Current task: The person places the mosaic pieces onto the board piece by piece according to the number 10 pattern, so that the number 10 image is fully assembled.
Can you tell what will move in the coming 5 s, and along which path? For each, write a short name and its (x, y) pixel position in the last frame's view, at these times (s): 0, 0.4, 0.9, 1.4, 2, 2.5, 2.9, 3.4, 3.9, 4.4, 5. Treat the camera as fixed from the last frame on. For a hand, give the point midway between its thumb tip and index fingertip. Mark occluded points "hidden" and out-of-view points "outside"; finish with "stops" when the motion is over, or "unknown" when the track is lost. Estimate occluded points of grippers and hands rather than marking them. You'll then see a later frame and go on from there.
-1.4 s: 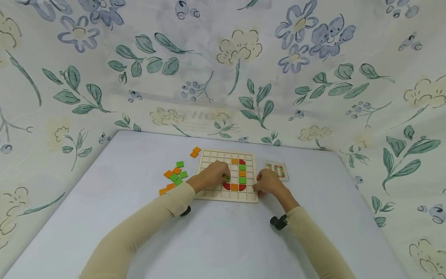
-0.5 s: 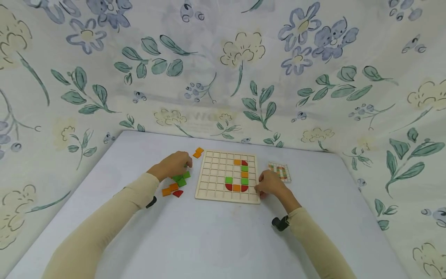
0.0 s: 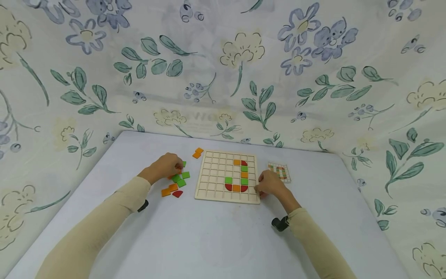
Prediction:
orange square tile: hidden (179, 169) (216, 168) (228, 170) (229, 174) stops
green square tile: (183, 164) (183, 164) (183, 164) (183, 164) (183, 164) (183, 164) (183, 164) (183, 164) (182, 163) (200, 160) (231, 164)
left hand: (172, 171) (173, 170) (207, 171) (221, 173) (209, 163) (189, 155) (188, 155) (177, 160) (174, 165) (192, 163) (221, 167)

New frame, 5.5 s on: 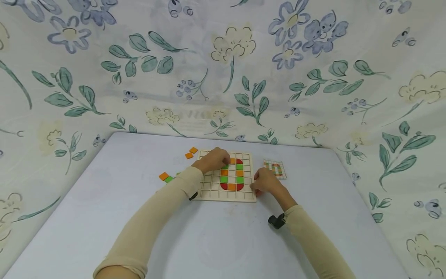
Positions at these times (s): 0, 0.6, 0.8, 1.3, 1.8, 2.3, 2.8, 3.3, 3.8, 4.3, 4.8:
red quarter-circle tile: (173, 194) (173, 194) (173, 194) (173, 193) (176, 188) (186, 176) (218, 157) (225, 159) stops
left hand: (217, 163) (212, 162) (197, 163) (166, 193) (169, 191) (181, 179) (210, 159) (216, 158) (216, 157) (188, 151) (182, 154)

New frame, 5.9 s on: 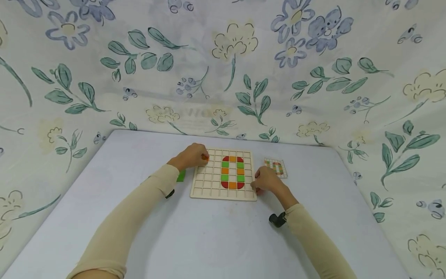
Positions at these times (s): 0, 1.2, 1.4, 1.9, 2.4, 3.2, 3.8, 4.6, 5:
orange square tile: (195, 148) (195, 148) (195, 148) (195, 148) (195, 148) hidden hidden (196, 149) (202, 156)
green square tile: (182, 173) (182, 173) (182, 173) (182, 169) (194, 159) (212, 157) stops
left hand: (197, 160) (190, 155) (181, 163) (174, 170) (186, 160) (203, 158) (188, 148) (186, 149) (194, 157)

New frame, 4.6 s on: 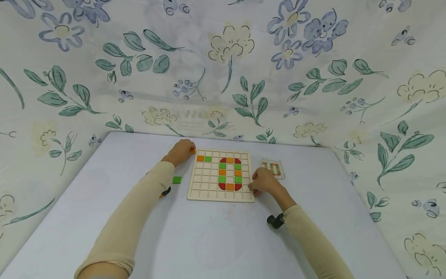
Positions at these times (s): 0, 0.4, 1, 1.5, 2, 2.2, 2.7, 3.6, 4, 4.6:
orange square tile: (193, 150) (200, 158) (207, 165) stops
green square tile: (176, 180) (176, 180) (176, 180) (176, 180) (178, 179) (186, 173) (206, 170) stops
orange square tile: (159, 176) (159, 176) (159, 176) (159, 176) (159, 176) (159, 176) (159, 176) (159, 174) (159, 174) (191, 172)
left hand: (183, 150) (192, 159) (198, 167) (184, 169) (172, 180) (179, 175) (197, 171) (158, 177) (153, 177) (182, 174)

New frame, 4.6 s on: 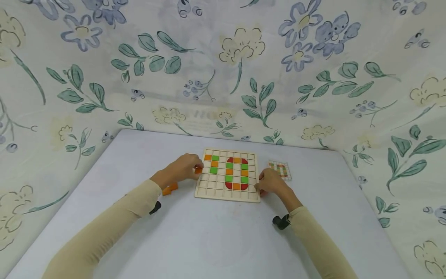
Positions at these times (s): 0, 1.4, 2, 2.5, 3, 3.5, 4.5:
orange square tile: (199, 170) (212, 177) stops
orange square tile: (174, 186) (174, 186) (174, 186) (175, 184) (210, 181) (220, 185) (220, 185)
left hand: (190, 172) (168, 185) (165, 187) (169, 184) (202, 181) (212, 186) (170, 176)

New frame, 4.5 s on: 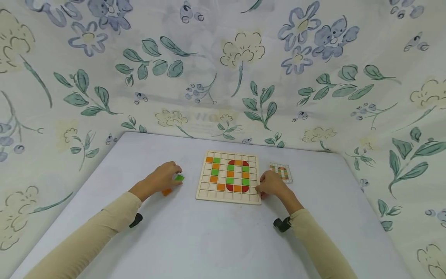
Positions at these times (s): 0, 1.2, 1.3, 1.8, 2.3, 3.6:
green square tile: (179, 178) (212, 183) stops
left hand: (171, 178) (204, 181) (205, 182) (203, 189) (169, 188) unknown

